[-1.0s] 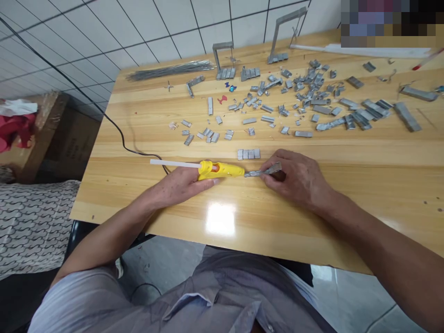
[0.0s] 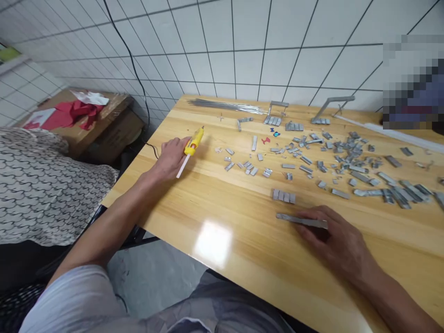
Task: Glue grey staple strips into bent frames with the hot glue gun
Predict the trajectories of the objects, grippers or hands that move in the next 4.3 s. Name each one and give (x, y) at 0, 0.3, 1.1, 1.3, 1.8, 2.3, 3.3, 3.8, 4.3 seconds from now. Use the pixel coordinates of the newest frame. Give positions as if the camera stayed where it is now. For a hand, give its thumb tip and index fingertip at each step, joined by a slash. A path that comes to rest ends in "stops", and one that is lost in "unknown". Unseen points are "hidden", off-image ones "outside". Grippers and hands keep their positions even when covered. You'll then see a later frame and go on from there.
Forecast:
small grey staple piece: hidden hidden hidden hidden hidden hidden (337, 178) (401, 174) (303, 300)
left hand: (186, 153)/(189, 140) (184, 155)/(189, 140) (199, 180)/(200, 174) (199, 181)/(199, 175) (200, 182)/(201, 178) (289, 284)/(264, 279) (278, 282)/(266, 281) (283, 273)/(269, 273) (292, 307)/(303, 305)
right hand: (299, 224)/(296, 216) (308, 224)/(297, 215) (363, 208)/(352, 201) (379, 209)/(362, 201) (431, 226)/(411, 243) outside (343, 181)/(334, 179) (405, 174)/(391, 176) (310, 301)/(298, 301)

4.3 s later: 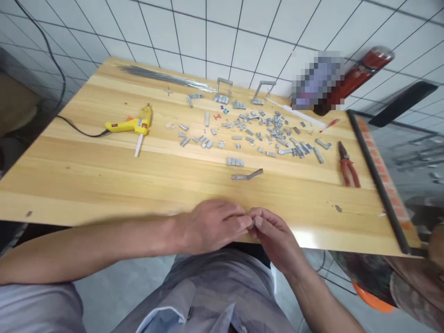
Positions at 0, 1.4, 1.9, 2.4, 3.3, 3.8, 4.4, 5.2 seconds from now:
small grey staple piece: (253, 220) (236, 177) stops
left hand: (246, 227)/(253, 221) (236, 181)/(236, 177) (236, 182)/(238, 172) (233, 181)/(236, 174) (232, 181)/(230, 177) stops
right hand: (256, 217)/(250, 225) (265, 189)/(261, 190) (266, 189)/(261, 191) (266, 188)/(262, 191) (239, 193)/(234, 179) (238, 190)/(233, 179) (238, 193)/(232, 179) (263, 193)/(258, 187)

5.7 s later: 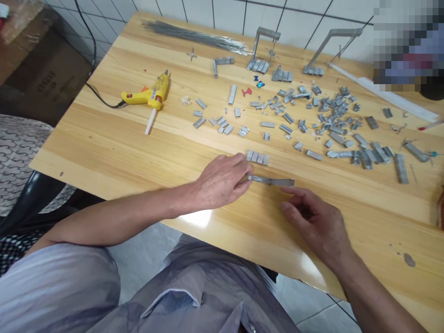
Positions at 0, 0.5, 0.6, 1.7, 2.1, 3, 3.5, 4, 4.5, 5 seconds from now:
right hand: (284, 203)/(281, 191) (283, 203)/(280, 190) (282, 203)/(280, 190) (269, 185)/(267, 182) stops

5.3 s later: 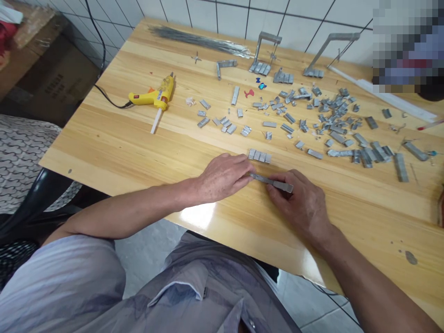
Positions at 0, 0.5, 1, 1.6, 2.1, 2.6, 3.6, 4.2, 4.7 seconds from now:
L-shaped grey staple strip frame: (273, 182) (273, 183) (278, 182) (290, 179) (293, 186) (281, 186) stops
left hand: (252, 176)/(251, 174) (251, 176)/(252, 173) (257, 173)/(258, 166) (258, 176)/(261, 164) (266, 189)/(271, 169) (264, 191)/(267, 181) (270, 194)/(263, 175) (270, 178)/(258, 189) (270, 175)/(259, 190)
right hand: (271, 184)/(269, 181) (272, 184)/(269, 181) (273, 183)/(272, 179) (281, 185)/(281, 182) (296, 186)/(294, 198) (302, 181)/(277, 200) (288, 189)/(290, 184) (284, 189)/(284, 184) (284, 189)/(284, 186)

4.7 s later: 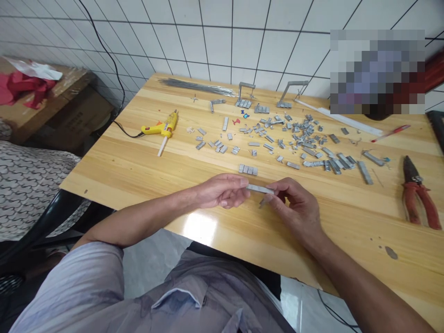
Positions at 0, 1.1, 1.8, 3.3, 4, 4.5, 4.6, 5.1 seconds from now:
L-shaped grey staple strip frame: (264, 191) (268, 188) (264, 194) (230, 148) (252, 148) stops
left hand: (251, 182)/(247, 196) (259, 209)/(263, 194) (252, 197)/(247, 198) (234, 168)/(225, 166) (249, 164)/(244, 163) (249, 167)/(247, 164) (250, 164)/(248, 162) (252, 164)/(248, 162)
right hand: (266, 194)/(266, 191) (271, 193)/(269, 189) (273, 196)/(274, 198) (267, 188)/(264, 180) (252, 166)/(254, 157) (245, 167)/(249, 157) (245, 168)/(249, 158) (246, 170)/(246, 165)

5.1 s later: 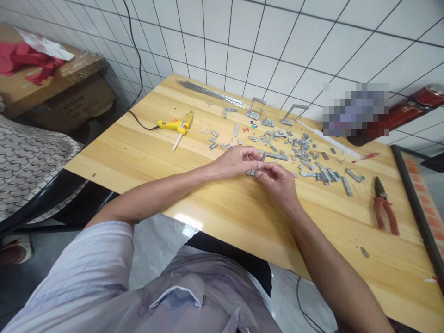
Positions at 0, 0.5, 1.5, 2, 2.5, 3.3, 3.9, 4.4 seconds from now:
yellow hot glue gun: (180, 125) (183, 123) (215, 154) (223, 156) (219, 159) stops
L-shaped grey staple strip frame: (267, 155) (273, 162) (280, 158) (284, 152) (283, 157) (279, 157) stops
left hand: (265, 166)/(260, 165) (189, 133)/(192, 128) (220, 163)/(211, 162) (232, 165)/(224, 160) (228, 167)/(221, 163) (225, 166)/(221, 162) stops
right hand: (257, 172)/(256, 168) (263, 173)/(264, 171) (268, 172)/(269, 170) (270, 166)/(271, 166) (269, 168)/(270, 169) stops

